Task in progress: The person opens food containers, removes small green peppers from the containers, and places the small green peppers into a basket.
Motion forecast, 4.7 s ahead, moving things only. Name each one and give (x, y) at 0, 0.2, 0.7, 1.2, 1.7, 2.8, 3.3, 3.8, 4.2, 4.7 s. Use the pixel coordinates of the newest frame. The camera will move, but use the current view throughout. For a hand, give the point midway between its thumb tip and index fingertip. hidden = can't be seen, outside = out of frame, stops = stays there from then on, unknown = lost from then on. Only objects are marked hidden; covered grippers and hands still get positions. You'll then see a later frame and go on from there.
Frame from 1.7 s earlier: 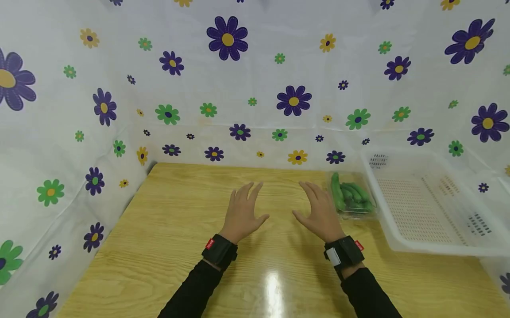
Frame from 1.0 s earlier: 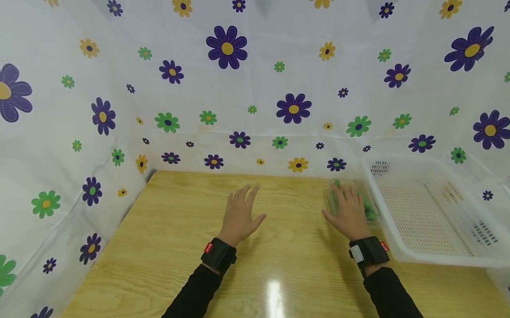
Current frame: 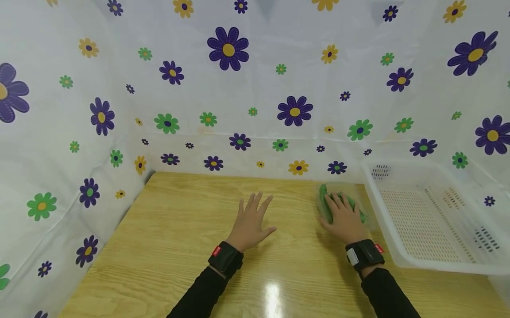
clear plastic clamshell container of green peppers: (341, 206) (331, 207) (298, 213) (294, 217) (292, 221) (291, 223) (291, 222) (289, 223) (286, 222) (284, 224)
right hand: (310, 203) (299, 205) (273, 217) (276, 229) (289, 230) (302, 227) (301, 228) (299, 233) (292, 227) (291, 237)

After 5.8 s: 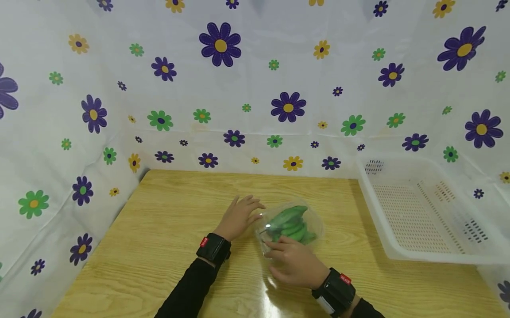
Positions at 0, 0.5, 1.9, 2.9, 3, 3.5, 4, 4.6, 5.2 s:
left hand: (256, 209) (256, 203) (249, 238) (245, 238) (245, 237) (246, 238) (246, 235) (248, 239) (246, 241)
right hand: (258, 255) (266, 236) (262, 240) (248, 240) stops

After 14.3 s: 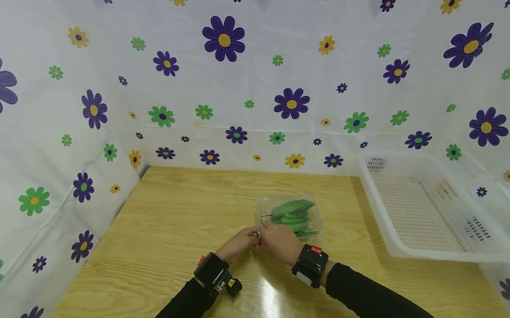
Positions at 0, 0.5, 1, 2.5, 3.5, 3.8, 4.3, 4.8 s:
clear plastic clamshell container of green peppers: (289, 218) (289, 218) (291, 220) (291, 211) (283, 207) stops
left hand: (254, 235) (253, 231) (253, 229) (256, 231) (245, 216) (250, 222) (265, 227) (264, 225)
right hand: (253, 233) (252, 235) (251, 233) (262, 230) (287, 223) stops

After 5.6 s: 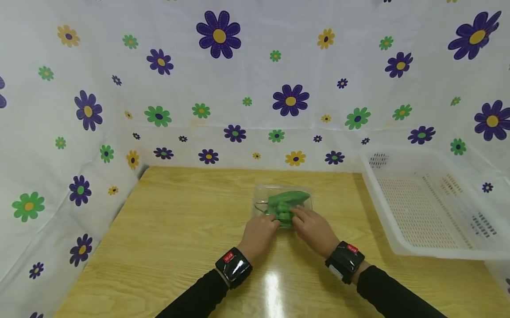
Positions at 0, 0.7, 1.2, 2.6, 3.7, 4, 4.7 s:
left hand: (266, 223) (267, 224) (267, 224) (265, 223) (267, 225) (267, 225) (258, 230)
right hand: (285, 220) (285, 220) (287, 220) (293, 207) (298, 190) (291, 210) (294, 230)

